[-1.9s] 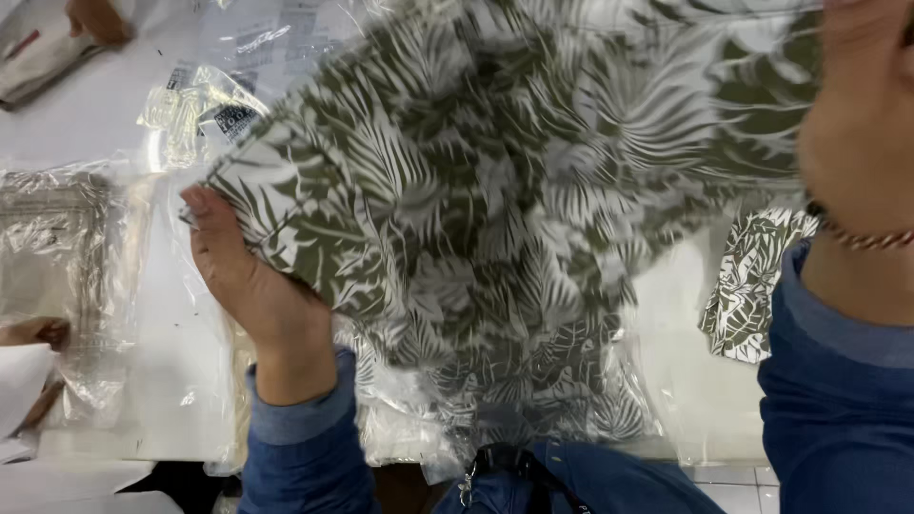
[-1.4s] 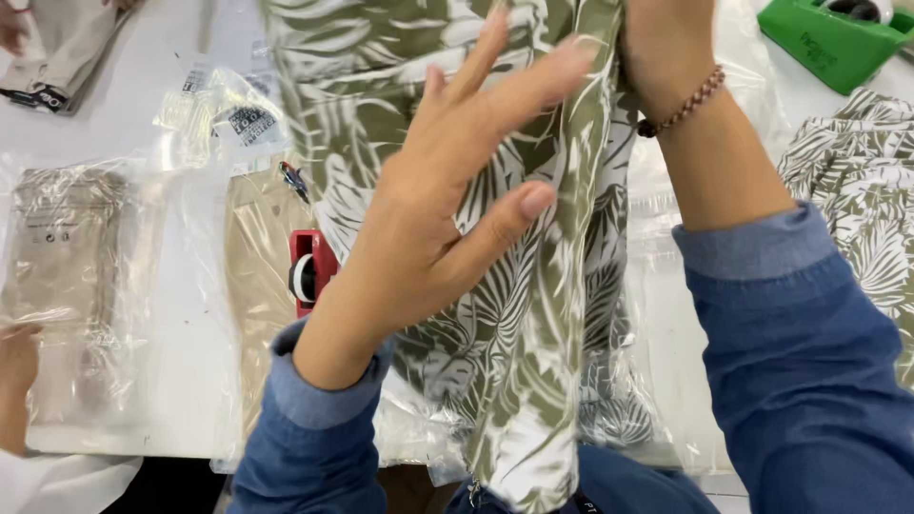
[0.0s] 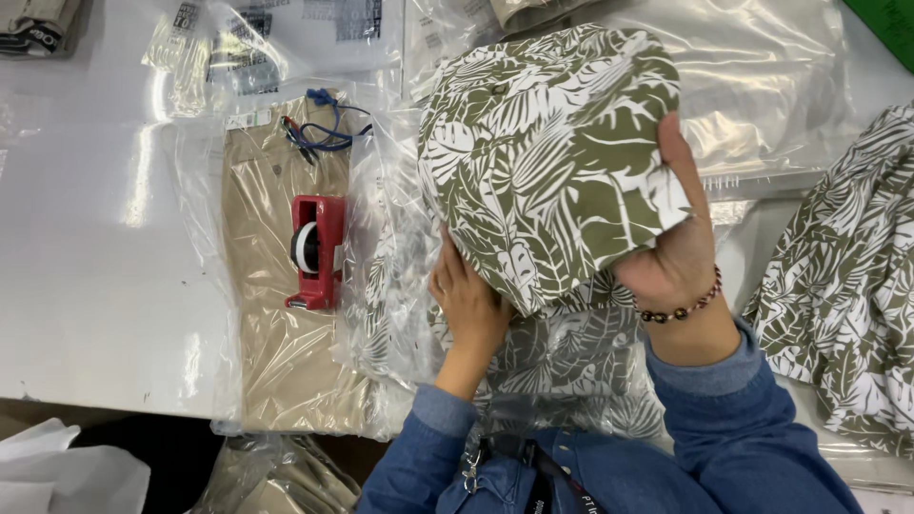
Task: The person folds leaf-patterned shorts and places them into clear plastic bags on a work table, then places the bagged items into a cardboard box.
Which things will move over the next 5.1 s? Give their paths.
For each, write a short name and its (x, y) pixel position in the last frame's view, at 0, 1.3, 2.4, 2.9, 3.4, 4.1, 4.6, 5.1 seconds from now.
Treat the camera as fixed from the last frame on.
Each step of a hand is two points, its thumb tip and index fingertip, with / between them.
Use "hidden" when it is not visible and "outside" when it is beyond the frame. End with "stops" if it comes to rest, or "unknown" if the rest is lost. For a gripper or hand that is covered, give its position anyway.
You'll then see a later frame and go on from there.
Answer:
green leaf-patterned shorts: (550, 164) (574, 198) (586, 270) (586, 270) (586, 270) (559, 294) (551, 312) (707, 392)
clear plastic bag: (728, 86) (728, 86) (715, 98) (723, 181) outside (560, 70) (602, 83) (664, 141)
left hand: (504, 288)/(465, 248) (434, 325)/(454, 312) (656, 218)/(641, 149) (558, 219)/(562, 185) (432, 102)/(423, 72) (426, 93)/(444, 54) (462, 191)/(459, 167) (535, 178)/(521, 138)
right hand: (672, 134)/(603, 122) (723, 274)/(712, 280) (645, 226)/(661, 220) (795, 208)/(816, 208) (664, 34)/outside (478, 210)/(478, 165) (508, 227)/(493, 223) outside/(573, 448)

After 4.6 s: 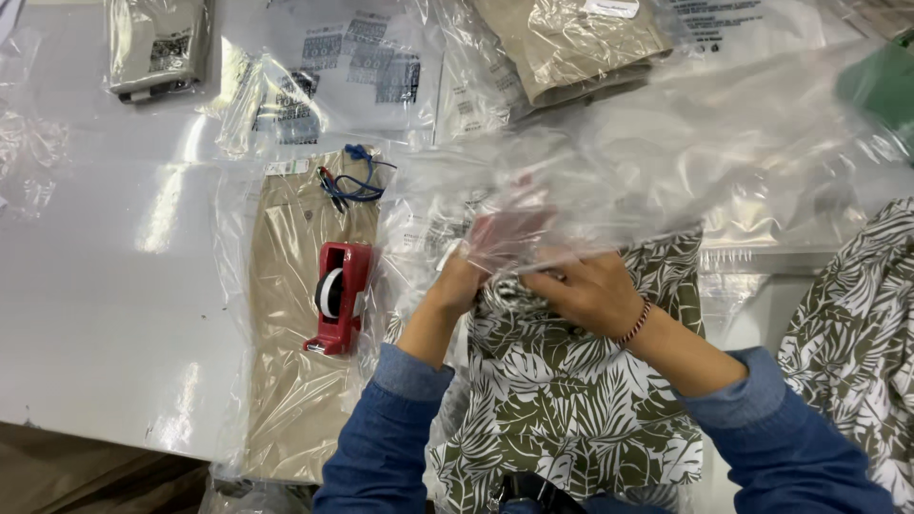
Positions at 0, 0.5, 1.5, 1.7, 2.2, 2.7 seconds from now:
green leaf-patterned shorts: (578, 378) (739, 475) (613, 399) (610, 393) (589, 361) (588, 275)
clear plastic bag: (628, 164) (682, 218) (592, 238) (593, 250) (566, 254) (571, 260)
left hand: (491, 251)/(488, 228) (567, 249)/(551, 208) (507, 357)/(505, 311) (534, 358)/(521, 317) (480, 331)/(488, 328) (479, 376)/(472, 327)
right hand: (534, 289)/(520, 284) outside (669, 305)/(729, 269) (649, 324)/(698, 291) (669, 294)/(675, 274) (692, 234)/(673, 215)

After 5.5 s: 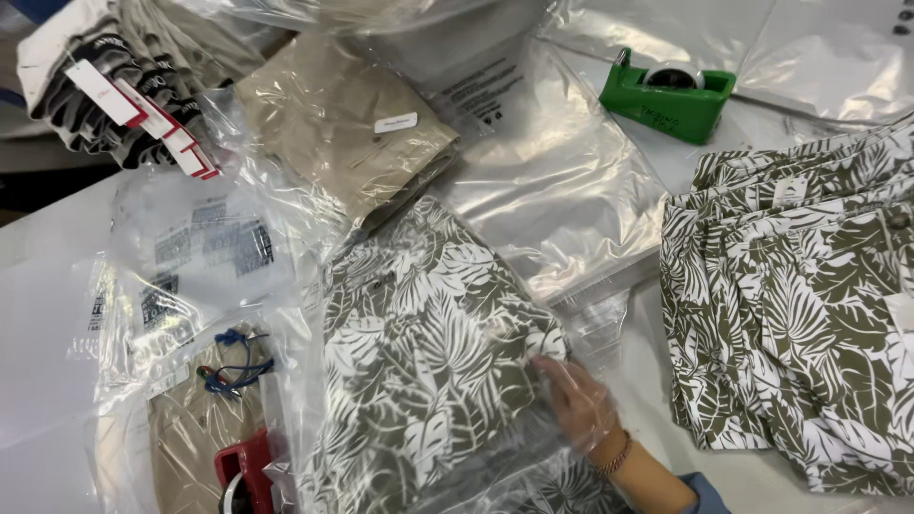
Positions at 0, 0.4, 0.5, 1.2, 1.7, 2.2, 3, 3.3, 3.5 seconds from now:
green leaf-patterned shorts: (428, 357) (410, 383) (409, 382) (433, 369) (423, 375) (422, 367) (430, 386) (457, 387) (453, 386)
clear plastic bag: (436, 371) (426, 405) (427, 412) (444, 391) (436, 406) (435, 396) (439, 392) (458, 394) (455, 393)
right hand: (572, 422)/(553, 376) (565, 456)/(562, 413) (602, 454)/(601, 434) (579, 414)/(586, 393) outside unknown

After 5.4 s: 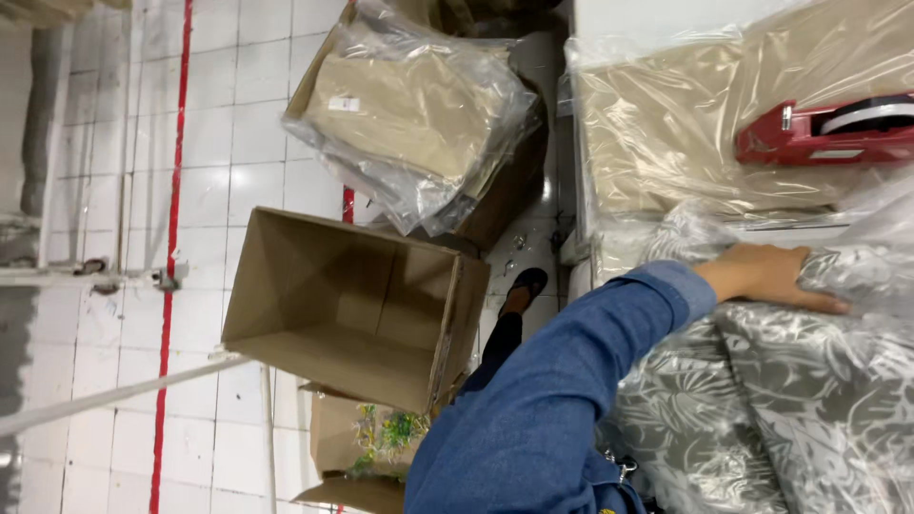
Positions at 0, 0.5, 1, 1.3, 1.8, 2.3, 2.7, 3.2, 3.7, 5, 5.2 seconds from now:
green leaf-patterned shorts: (850, 385) (617, 301) (461, 244) hidden hidden hidden hidden hidden hidden hidden hidden
clear plastic bag: (850, 385) (617, 301) (461, 244) hidden hidden hidden hidden hidden hidden hidden hidden
stack of bagged leaf-patterned shorts: (778, 385) (700, 396) (503, 254) (379, 266) (361, 292) (361, 292) (371, 290) (363, 294) (321, 286) hidden hidden
left hand: (840, 325)/(828, 272) (679, 406)/(699, 386) (405, 349)/(408, 325) (353, 365)/(338, 354) (391, 406)/(393, 394) (387, 388)/(390, 379) (396, 394)/(397, 375) (389, 387)/(389, 368) (377, 328)/(379, 327) (729, 439)/(770, 443) outside

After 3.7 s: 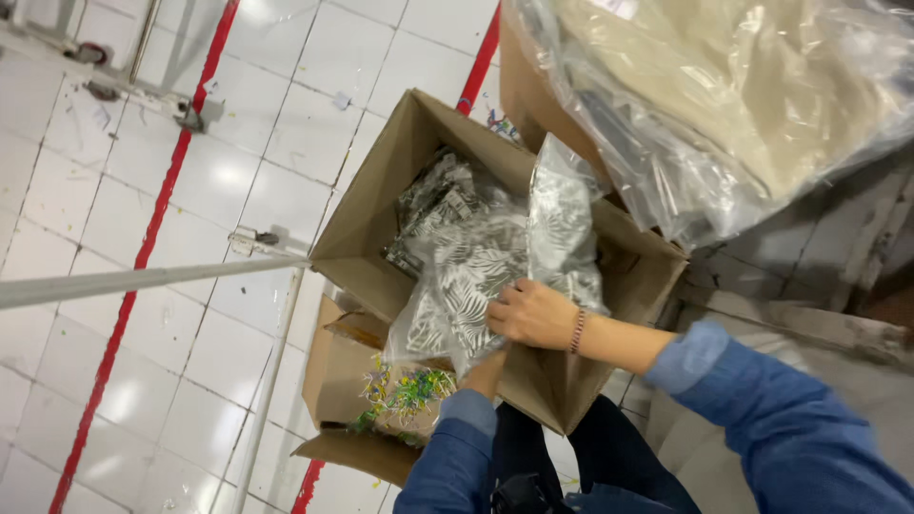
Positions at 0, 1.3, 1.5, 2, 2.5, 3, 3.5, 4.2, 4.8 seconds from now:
left hand: (532, 335)/(521, 325) outside outside outside outside outside outside outside outside
right hand: (499, 326)/(506, 330) outside outside outside outside outside outside outside outside

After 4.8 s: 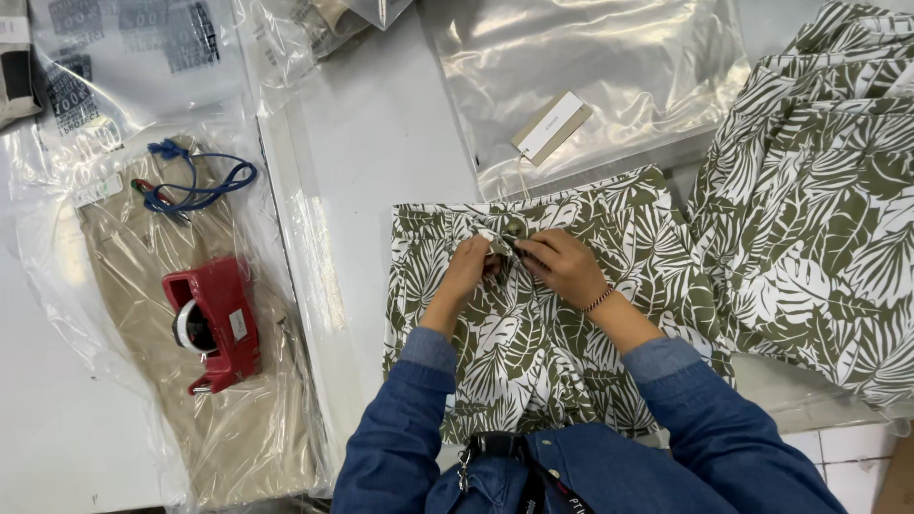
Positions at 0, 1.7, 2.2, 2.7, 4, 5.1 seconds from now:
green leaf-patterned shorts with tags: (550, 314) (523, 298) (258, 302) (420, 292) (448, 255) (477, 293)
left hand: (493, 243)/(503, 263) (390, 227)/(390, 224) (398, 322)/(367, 286) (415, 328)/(399, 290) (411, 369)/(409, 369) (398, 406)/(402, 427)
right hand: (525, 261)/(520, 249) (607, 188)/(645, 172) unknown

